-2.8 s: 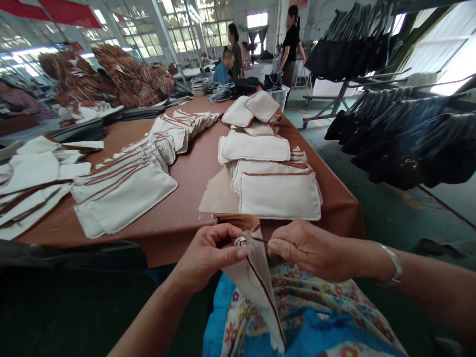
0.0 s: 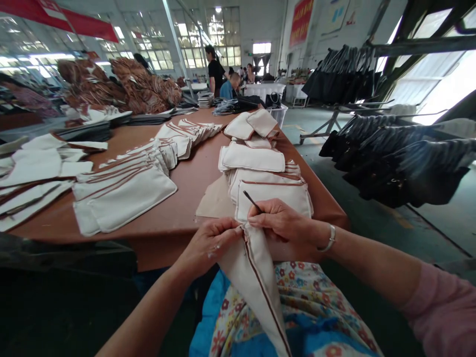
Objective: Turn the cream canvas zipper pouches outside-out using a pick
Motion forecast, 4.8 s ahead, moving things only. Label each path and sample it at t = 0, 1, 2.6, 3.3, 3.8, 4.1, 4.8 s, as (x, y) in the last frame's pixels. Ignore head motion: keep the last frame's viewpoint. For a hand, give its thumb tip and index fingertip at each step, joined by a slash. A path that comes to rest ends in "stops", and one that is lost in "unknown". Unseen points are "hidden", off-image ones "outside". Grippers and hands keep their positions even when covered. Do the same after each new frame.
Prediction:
metal pick with red handle: (260, 211) (269, 228) (254, 207) (240, 218) (263, 215) stops
cream canvas pouch with brown trim: (257, 280) (261, 283) (241, 264) (234, 282) (258, 274) (262, 272) (265, 273)
left hand: (244, 232)/(245, 239) (248, 223)/(250, 242) (253, 230)/(252, 233) (251, 245)/(244, 248) (241, 244)/(236, 245) (254, 239)/(250, 240) (257, 236)/(256, 244)
right hand: (249, 221)/(254, 227) (257, 238)/(253, 238) (247, 224)/(239, 217) (232, 240)/(228, 229) (254, 234)/(252, 231) (253, 233)/(253, 232) (261, 232)/(260, 234)

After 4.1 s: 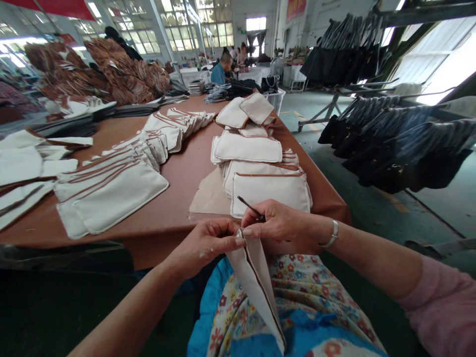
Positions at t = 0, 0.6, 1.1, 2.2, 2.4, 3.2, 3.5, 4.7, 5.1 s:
metal pick with red handle: (257, 213) (260, 213) (268, 213) (268, 214) (270, 215) (277, 215) (273, 218) (240, 113) (273, 147)
cream canvas pouch with brown trim: (256, 280) (257, 280) (259, 283) (259, 280) (258, 280) (257, 286) (256, 286) (196, 191) (227, 107)
left hand: (246, 243)/(243, 243) (250, 238)/(249, 246) (252, 239)/(255, 245) (238, 233)/(240, 239) (242, 229)/(240, 236) (260, 235)/(252, 248) (259, 236)/(248, 250) unknown
right hand: (246, 235)/(247, 233) (255, 233)/(254, 236) (258, 235)/(258, 232) (258, 235)/(257, 236) (258, 232)/(254, 232) (263, 220)/(257, 227) (259, 235)/(271, 241) (227, 132)/(234, 134) (265, 150)/(267, 157)

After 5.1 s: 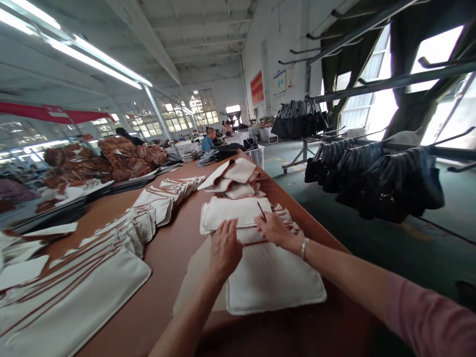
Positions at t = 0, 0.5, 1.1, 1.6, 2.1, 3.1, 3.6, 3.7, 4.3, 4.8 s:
metal pick with red handle: (263, 215) (268, 236) (270, 234) (282, 222) (290, 237) (321, 291) (308, 248) (302, 244) (272, 328) (269, 333)
stack of cream canvas pouches: (237, 212) (238, 216) (236, 214) (197, 201) (272, 247) (270, 260) stops
cream canvas pouch with brown trim: hidden hidden hidden hidden hidden (276, 309) (277, 309) (250, 328) outside outside
left hand: (237, 241)/(240, 222) (216, 208)/(217, 213) (218, 207)/(216, 211) (191, 186)/(191, 184) unknown
right hand: (256, 220)/(259, 227) (265, 240)/(264, 240) (265, 237)/(265, 239) (274, 221)/(272, 230) (344, 230)/(322, 245) (316, 312)/(319, 309) (307, 258)/(299, 246) (305, 260)/(298, 246) outside/(241, 356) outside

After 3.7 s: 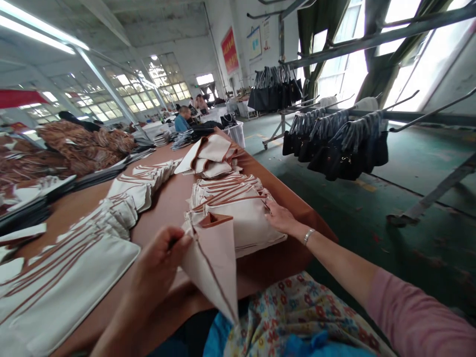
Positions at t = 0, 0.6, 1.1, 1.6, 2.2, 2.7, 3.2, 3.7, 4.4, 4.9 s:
metal pick with red handle: (266, 204) (227, 254) (227, 259) (229, 257) (223, 275) (234, 258) (238, 261) (202, 270) (224, 257) (226, 266)
cream canvas pouch with brown trim: (214, 260) (220, 345) (231, 341) (237, 340) (233, 342) (234, 339) (241, 339) outside outside (215, 349)
left hand: (192, 240)/(188, 243) (208, 284)/(210, 290) (213, 293)/(211, 299) (221, 285)/(220, 297) (216, 285)/(217, 292) (223, 294)/(220, 304) (227, 307)/(221, 316) (213, 313)/(207, 314) (193, 356)/(199, 331) (212, 305)/(213, 316)
right hand: (268, 215)/(263, 206) (216, 282)/(205, 274) (217, 284)/(221, 285) (221, 288)/(224, 285) (233, 292)/(228, 296) (223, 275)/(229, 284) (224, 290)/(235, 295) (194, 318)/(178, 273) (215, 285)/(210, 278) (214, 292)/(219, 292)

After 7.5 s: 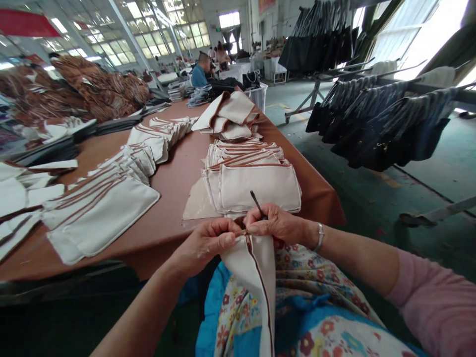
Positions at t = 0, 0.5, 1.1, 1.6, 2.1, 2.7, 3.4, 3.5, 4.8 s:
metal pick with red handle: (261, 211) (222, 226) (244, 98) (270, 140) (262, 145) (247, 167) hidden hidden (233, 216)
cream canvas pouch with brown trim: (255, 276) (226, 248) (221, 102) (229, 106) stops
cream canvas pouch with brown trim: (260, 189) (260, 189) (260, 189) (258, 188) (260, 194) (193, 285) (221, 286) (229, 283) (232, 276)
left hand: (237, 236)/(238, 245) (205, 246)/(212, 240) (232, 180)/(233, 170) (250, 170)/(250, 165) (254, 184)/(256, 187) (197, 252)/(205, 251) (173, 276)/(194, 254) (165, 273)/(184, 257) (225, 242)/(222, 250)
right hand: (250, 232)/(253, 237) (218, 258)/(211, 244) (226, 103)/(233, 108) (262, 145)/(259, 146) (255, 154)/(253, 155) (245, 180)/(239, 179) unknown

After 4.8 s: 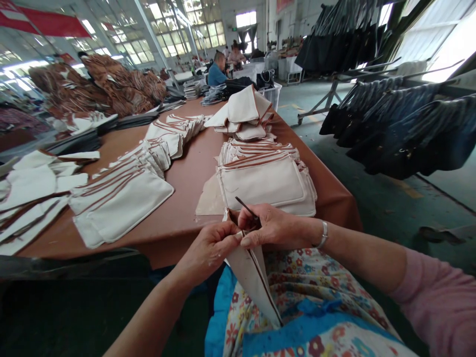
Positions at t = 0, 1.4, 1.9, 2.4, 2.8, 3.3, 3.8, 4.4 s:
metal pick with red handle: (253, 213) (266, 231) (263, 223) (250, 199) (250, 209) (259, 215) (261, 217) (260, 210)
cream canvas pouch with brown trim: (251, 273) (253, 278) (257, 277) (240, 263) (238, 289) (253, 282) (259, 276) (262, 274)
left hand: (244, 238)/(240, 246) (249, 241)/(242, 252) (251, 244)/(240, 257) (234, 250)/(224, 253) (209, 265)/(206, 276) (248, 263)/(241, 258) unknown
right hand: (242, 249)/(245, 233) (256, 240)/(254, 240) (248, 241)/(263, 242) (233, 230)/(225, 202) (238, 232)/(242, 230) (249, 236)/(239, 227) (254, 237)/(254, 239) (255, 231)/(256, 232)

